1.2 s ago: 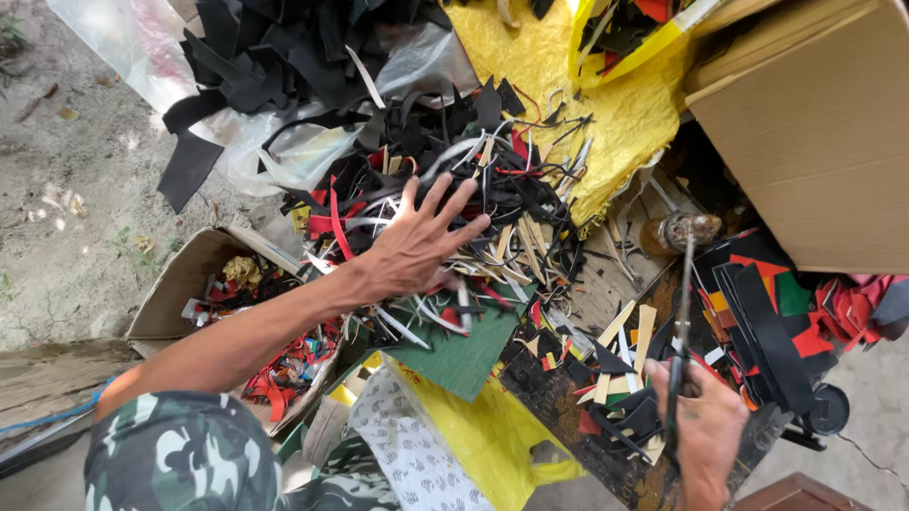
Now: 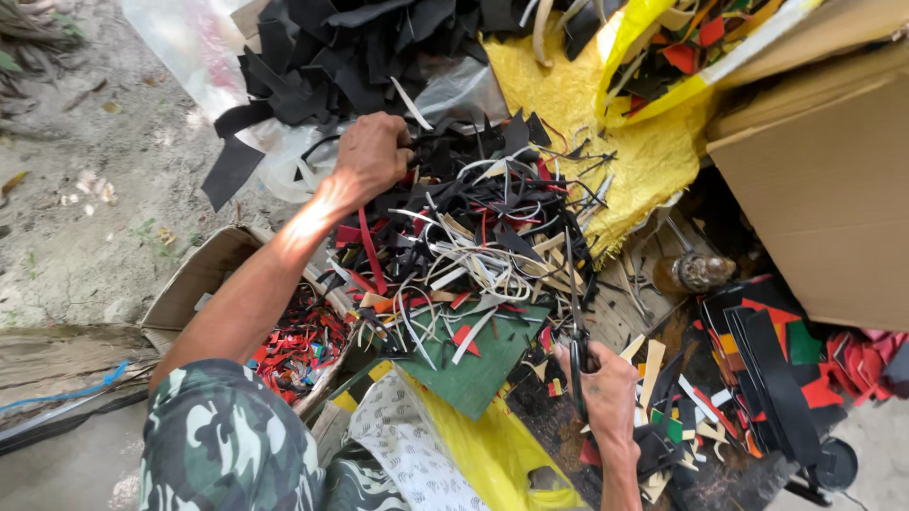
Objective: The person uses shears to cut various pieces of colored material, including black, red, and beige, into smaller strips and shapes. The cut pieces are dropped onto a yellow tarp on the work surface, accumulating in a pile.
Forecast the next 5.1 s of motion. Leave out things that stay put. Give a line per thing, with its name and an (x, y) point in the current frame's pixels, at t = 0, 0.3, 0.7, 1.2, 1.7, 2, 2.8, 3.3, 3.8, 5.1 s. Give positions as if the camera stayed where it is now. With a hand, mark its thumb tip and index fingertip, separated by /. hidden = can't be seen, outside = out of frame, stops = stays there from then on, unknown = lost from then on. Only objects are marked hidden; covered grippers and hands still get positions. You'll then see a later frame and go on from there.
black-handled metal shears: (577, 326) (588, 336) (591, 270) (584, 278) (617, 263) (638, 252) (667, 268) (623, 293) (622, 291) (578, 296)
small black material strip: hidden hidden (541, 262) (535, 269) (556, 301) (565, 300) (569, 286) (557, 256) (567, 252) (565, 154)
left hand: (417, 150)/(410, 140) (449, 176)/(447, 144) (535, 267)/(547, 241) (535, 260)/(540, 238) (556, 298)/(560, 258) (553, 321)/(553, 285) (541, 297)/(533, 272) (545, 234)/(548, 226) (554, 244)/(561, 227) (560, 193)/(569, 142)
right hand: (558, 348)/(571, 364) (556, 344)/(556, 349) (549, 285)/(547, 291) (540, 302)/(541, 302) (578, 283)/(575, 286) (593, 273)/(592, 275) (616, 289)/(615, 291) (571, 306)/(570, 307) (571, 302)/(572, 301) (537, 325)/(536, 307)

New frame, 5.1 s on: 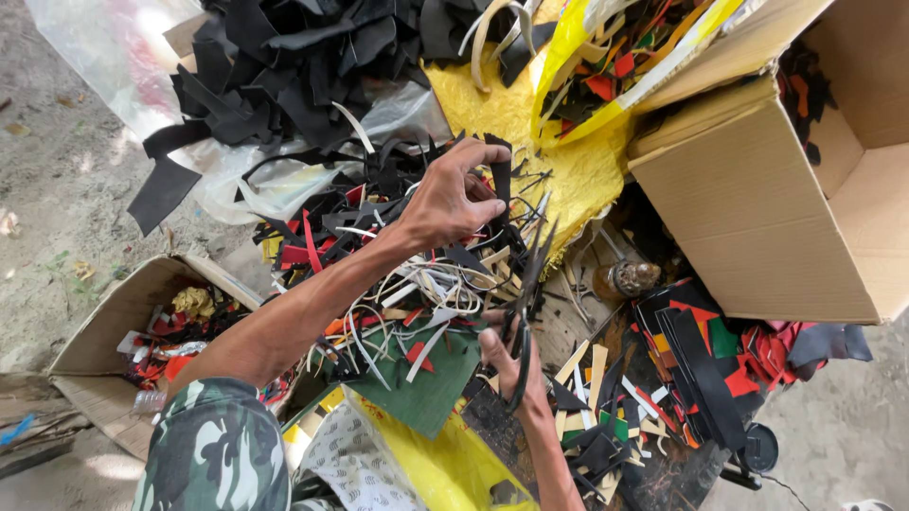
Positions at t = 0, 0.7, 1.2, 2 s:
black-handled metal shears: (523, 305) (506, 296) (503, 306) (499, 325)
small black material strip: (501, 170) (515, 187) (513, 194) (504, 214)
left hand: (499, 207)/(505, 159) (512, 226)/(521, 173) (508, 232)/(518, 181) (501, 239)/(510, 202)
right hand: (486, 334)/(485, 318) (470, 323)/(479, 322) (485, 333)/(484, 340) (481, 352)/(479, 362)

